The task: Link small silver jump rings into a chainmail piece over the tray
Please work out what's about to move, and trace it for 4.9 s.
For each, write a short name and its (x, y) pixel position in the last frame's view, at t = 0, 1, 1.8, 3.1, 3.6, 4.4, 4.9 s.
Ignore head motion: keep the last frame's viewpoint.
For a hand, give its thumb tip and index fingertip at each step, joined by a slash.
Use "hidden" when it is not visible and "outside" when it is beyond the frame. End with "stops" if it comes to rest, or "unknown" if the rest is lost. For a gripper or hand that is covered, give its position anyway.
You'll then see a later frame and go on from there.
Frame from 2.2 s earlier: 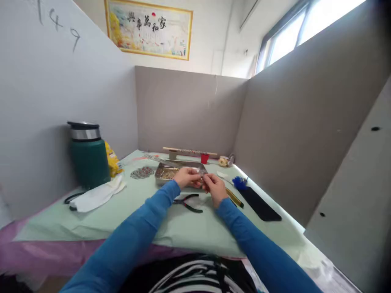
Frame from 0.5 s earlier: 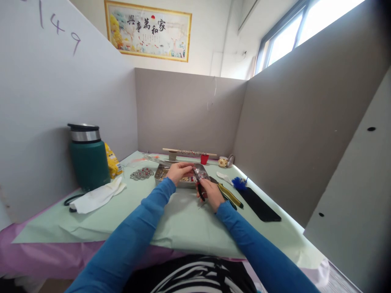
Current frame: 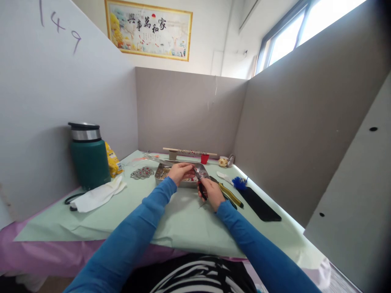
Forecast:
small black-handled pliers: (200, 185) (200, 186) (200, 186) (185, 199) stops
small silver chainmail piece: (194, 168) (194, 170) (194, 169) (191, 167) (201, 176) stops
left hand: (195, 166)/(195, 166) (193, 172)/(193, 168) (194, 170)/(193, 167) (193, 165)/(190, 166) (204, 177)/(200, 177) stops
right hand: (201, 178)/(198, 184) (200, 178)/(197, 185) (202, 177)/(196, 184) (184, 205)/(184, 197) (202, 178)/(203, 176) (201, 180)/(202, 178) (204, 177)/(204, 176)

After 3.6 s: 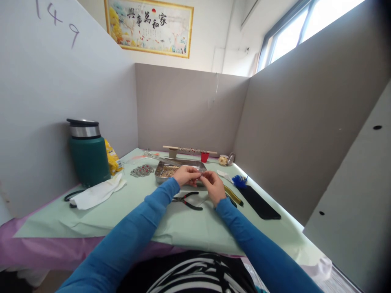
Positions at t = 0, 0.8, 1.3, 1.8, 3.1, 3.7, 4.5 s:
small silver chainmail piece: (201, 174) (201, 174) (201, 174) (202, 174) (196, 170) (194, 169) (198, 173)
left hand: (204, 175)/(201, 175) (206, 175)/(200, 177) (204, 175)/(201, 177) (205, 175)/(201, 178) (199, 169)/(195, 172) (196, 168)/(194, 170) (201, 173)/(199, 173)
right hand: (202, 177)/(203, 174) (202, 178)/(202, 176) (204, 175)/(204, 175) (204, 176)/(204, 175) (199, 187)/(200, 189) (206, 190)/(205, 191) (199, 175)/(200, 179)

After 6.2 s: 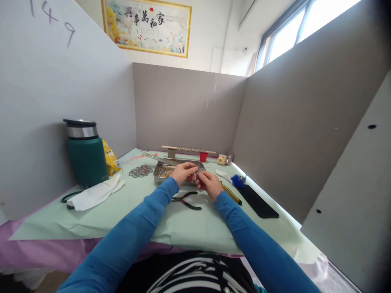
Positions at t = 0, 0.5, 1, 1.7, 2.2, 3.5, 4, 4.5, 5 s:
small black-handled pliers: (184, 199) (184, 200) (199, 181) (198, 174) (198, 174) (203, 175) (203, 175) (198, 179) (193, 180)
small silver chainmail piece: (197, 171) (177, 154) (187, 163) (192, 166) (192, 166) (192, 167) (196, 166) (189, 165) (187, 168)
left hand: (199, 168)/(197, 168) (178, 153)/(178, 154) (191, 162)/(187, 163) (193, 166)/(192, 168) (193, 166)/(192, 168) (193, 166)/(193, 168) (195, 167)/(197, 165) (189, 164)/(190, 170) (187, 167)/(186, 173)
right hand: (198, 174)/(198, 178) (185, 209)/(183, 195) (199, 179)/(195, 179) (200, 176)/(197, 177) (200, 177)/(197, 177) (202, 177)/(203, 176) (202, 177)/(202, 176) (198, 181)/(199, 180) (196, 184)/(196, 185)

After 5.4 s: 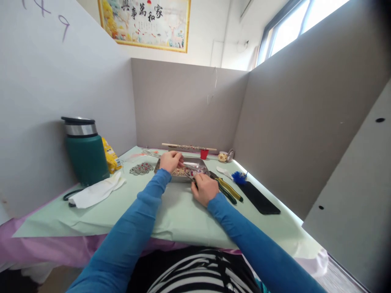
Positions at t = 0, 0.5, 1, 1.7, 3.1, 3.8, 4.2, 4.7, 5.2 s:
small black-handled pliers: (194, 179) (185, 192) (189, 195) stops
small silver chainmail piece: (182, 156) (187, 157) (195, 164) (197, 169) stops
left hand: (182, 154)/(184, 159) (188, 154)/(189, 159) (196, 161)/(196, 166) (199, 167)/(194, 175) (199, 170)/(198, 171) (199, 172)/(198, 172) (200, 173)/(199, 173) (200, 170)/(197, 170) (200, 169)/(198, 168)
right hand: (194, 183)/(195, 182) (185, 192)/(186, 190) (201, 171)/(200, 171) stops

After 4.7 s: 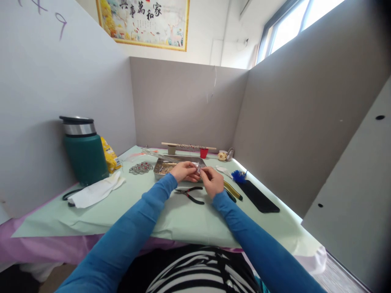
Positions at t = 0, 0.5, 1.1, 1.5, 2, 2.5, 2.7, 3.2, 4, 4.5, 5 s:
small black-handled pliers: (188, 194) (188, 194) (188, 194) (188, 194) (188, 194) (188, 194) (188, 194) (188, 194) (186, 197) (199, 177) (197, 174)
small silver chainmail piece: (198, 168) (198, 168) (200, 171) (200, 170) (200, 170) (197, 171) (195, 167) (183, 158) (184, 157) (188, 162) (192, 165)
left hand: (199, 169)/(197, 169) (199, 168)/(197, 167) (198, 174)/(200, 176) (202, 172)/(199, 172) (198, 176)/(200, 172) (194, 174)/(198, 173) (193, 170)/(195, 168) (183, 159)/(183, 157) (184, 158)/(185, 156) (189, 161)/(183, 147) (195, 167)/(193, 162)
right hand: (202, 171)/(200, 171) (202, 171)/(199, 171) (202, 173)/(201, 175) (203, 172)/(203, 174) (202, 173)/(200, 173) (199, 177)/(198, 177) (197, 180)/(197, 180) (202, 183)/(200, 182) (188, 202)/(189, 194) (201, 170)/(193, 176) (197, 177)/(196, 183)

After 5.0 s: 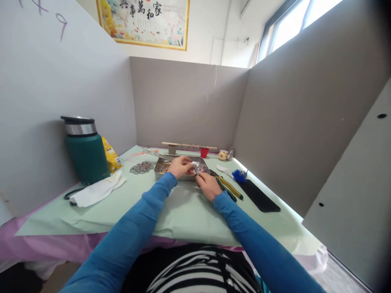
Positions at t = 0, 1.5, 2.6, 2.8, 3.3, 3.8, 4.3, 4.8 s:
small black-handled pliers: (197, 173) (198, 174) (199, 186) (199, 186) (198, 186) (198, 186) (197, 185) (194, 178)
left hand: (195, 166)/(193, 161) (192, 166)/(191, 164) (193, 165)/(193, 165) (193, 166)/(194, 165) (193, 167)/(194, 166) (192, 167)/(195, 166) (192, 166)/(194, 165) (189, 161)/(190, 161)

